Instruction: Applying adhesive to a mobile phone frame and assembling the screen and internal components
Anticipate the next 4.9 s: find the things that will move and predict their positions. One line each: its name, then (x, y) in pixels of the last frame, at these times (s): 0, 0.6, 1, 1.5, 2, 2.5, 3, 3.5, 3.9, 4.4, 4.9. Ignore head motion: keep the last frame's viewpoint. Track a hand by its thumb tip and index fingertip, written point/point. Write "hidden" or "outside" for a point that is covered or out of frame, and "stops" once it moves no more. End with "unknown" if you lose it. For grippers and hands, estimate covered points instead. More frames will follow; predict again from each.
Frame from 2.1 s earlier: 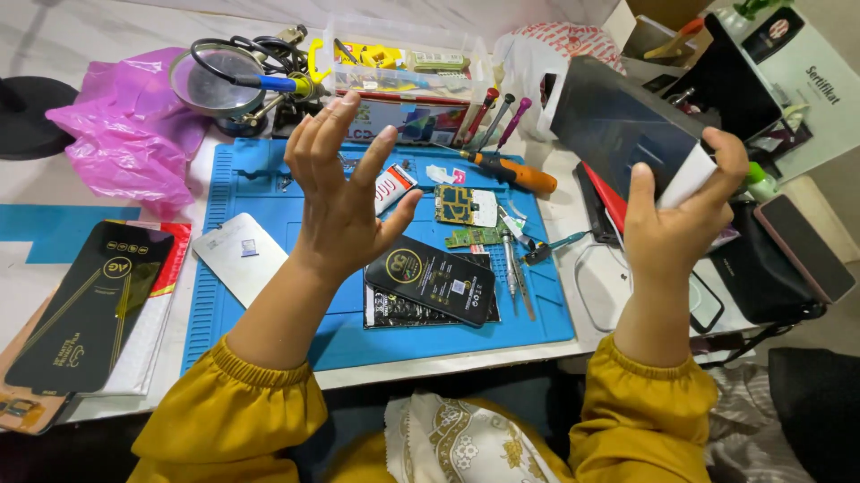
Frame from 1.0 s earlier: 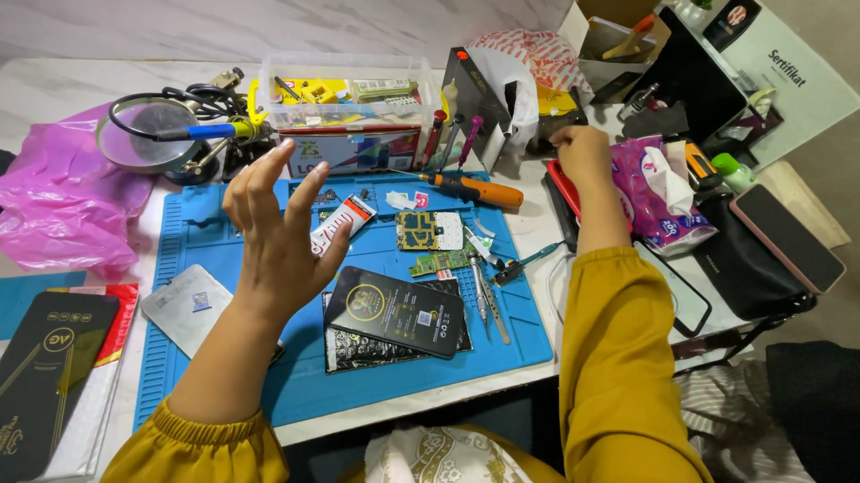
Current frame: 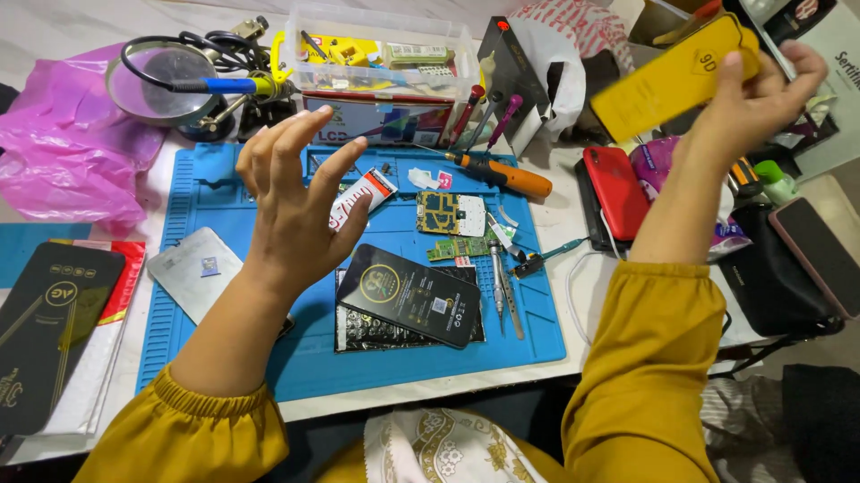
yellow 9D screen protector: (672, 81) (410, 301) (392, 318) (376, 302) (374, 306) (384, 296) (405, 284) (409, 285) (410, 285) (407, 285) (403, 291)
left hand: (367, 189)/(364, 149) (350, 187)/(359, 162) (350, 188)/(360, 168) (349, 187)/(358, 170) (347, 187)/(357, 174) (359, 258)/(354, 256) (348, 274)/(349, 252) (344, 276)/(350, 252) (347, 277)/(354, 250) (348, 277)/(353, 252) (324, 246)/(335, 240)
right hand: (723, 63)/(772, 61) (402, 259)/(401, 252) (380, 260)/(374, 254) (388, 293)/(378, 279) (385, 293)/(376, 274) (383, 286)/(381, 271) (444, 267)/(439, 260) (446, 285)/(442, 271) stops

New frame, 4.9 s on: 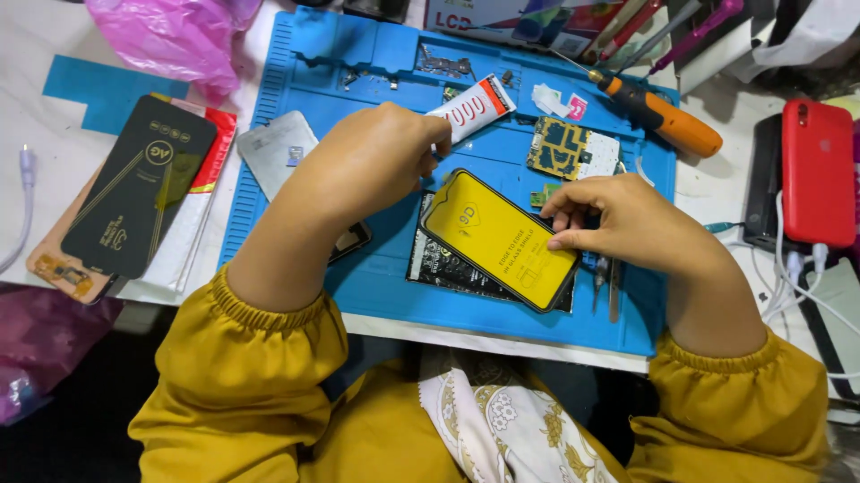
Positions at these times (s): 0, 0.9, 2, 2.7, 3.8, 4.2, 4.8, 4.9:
yellow 9D screen protector: (500, 239) (491, 242) (492, 239) (501, 238) (590, 241) outside outside outside
left hand: (421, 163)/(434, 158) (423, 175)/(448, 164) (427, 179)/(453, 162) (434, 179)/(444, 158) (525, 212)/(530, 158) (468, 196)/(498, 211) (449, 179)/(459, 171) (443, 172)/(454, 164)
right hand: (552, 245)/(547, 225) (550, 249)/(542, 220) (548, 245)/(541, 218) (538, 220)/(528, 189) (541, 241)/(613, 138) outside outside outside

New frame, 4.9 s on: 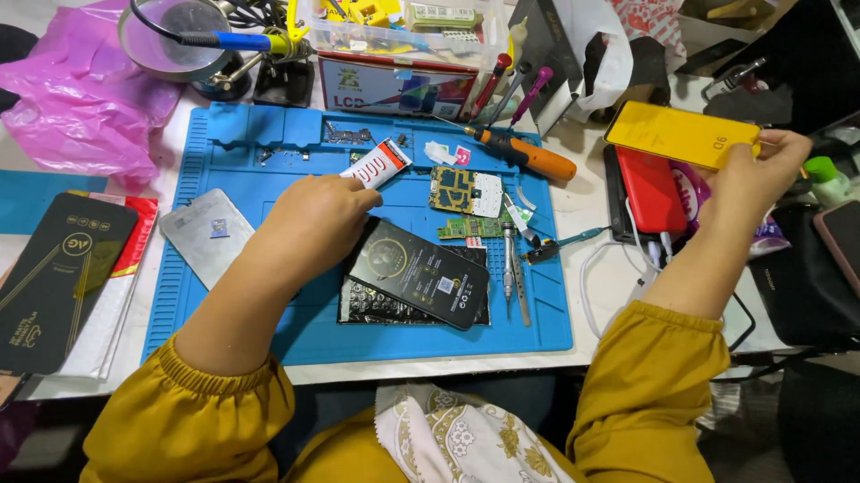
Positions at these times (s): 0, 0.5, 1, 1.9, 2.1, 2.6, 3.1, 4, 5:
yellow 9D screen protector: (681, 137) (671, 123) (653, 130) (647, 112) (620, 92) (633, 92) stops
phone with black OG-printed screen: (417, 272) (417, 272) (417, 272) (417, 272) (417, 272) (417, 272) (417, 272) (417, 272) (399, 270)
B-7000 glue tube: (374, 166) (374, 166) (374, 166) (374, 166) (374, 166) (374, 166) (374, 166) (356, 179) (351, 188)
left hand: (360, 219)/(370, 211) (374, 226)/(376, 213) (372, 233)/(370, 221) (370, 226)/(374, 207) (286, 153)/(178, 87) (292, 166)/(256, 107) (290, 168)/(278, 129) (289, 181)/(283, 156) (363, 227)/(364, 218)
right hand: (741, 157)/(762, 134) (706, 149)/(718, 135) (664, 157)/(682, 138) (661, 129)/(670, 114) (643, 117)/(664, 99) (656, 121)/(691, 102) (643, 124)/(657, 106) (644, 124)/(640, 116) (413, 313)/(404, 236)

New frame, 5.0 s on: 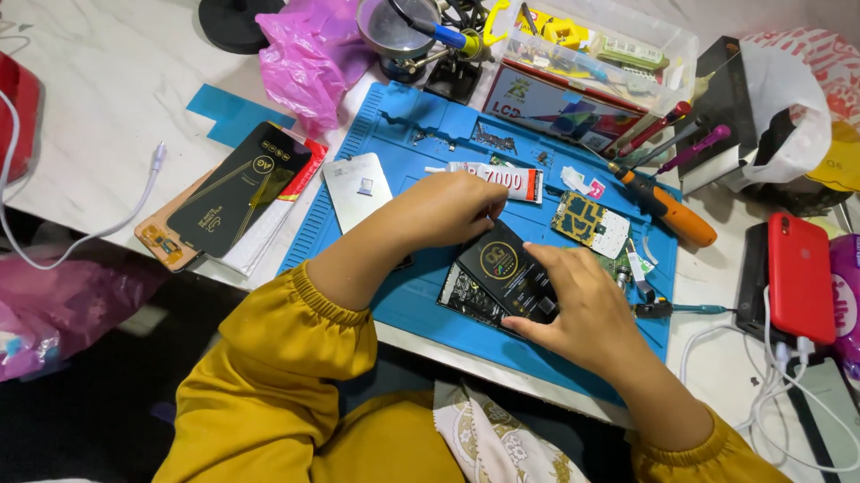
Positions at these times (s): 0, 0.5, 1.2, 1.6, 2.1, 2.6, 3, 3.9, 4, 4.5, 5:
phone with black OG-printed screen: (513, 272) (512, 276) (511, 279) (521, 282) (519, 285) (515, 287) (516, 287) (514, 285) (516, 286) (518, 283) (550, 261)
small SIM card tray: (365, 186) (365, 186) (365, 186) (365, 186) (365, 186) (365, 186) (365, 190) (373, 203) (375, 203) (442, 265) (475, 269)
left hand: (488, 223)/(492, 215) (483, 225)/(493, 216) (482, 231)/(492, 221) (482, 215)/(490, 212) (501, 166)/(491, 173) (368, 206)/(349, 185) (359, 200)/(351, 194) (367, 205)/(364, 203) (367, 206)/(366, 202) (438, 255)/(438, 274) (475, 275)/(470, 259)
right hand: (511, 317)/(527, 242) (513, 320)/(518, 249) (522, 324)/(518, 253) (535, 323)/(537, 239) (531, 326)/(533, 244) (533, 331)/(533, 258) (531, 333)/(532, 262) (532, 330)/(543, 256) (532, 329)/(544, 256) (536, 328)/(549, 254) (552, 313)/(596, 241)

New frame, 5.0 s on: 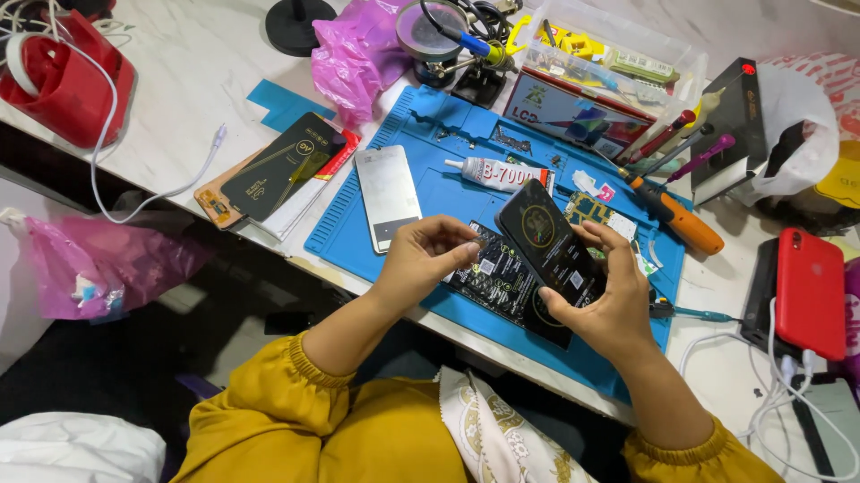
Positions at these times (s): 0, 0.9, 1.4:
right hand: (548, 291)/(592, 225) (534, 285)/(579, 230) (533, 280)/(578, 231)

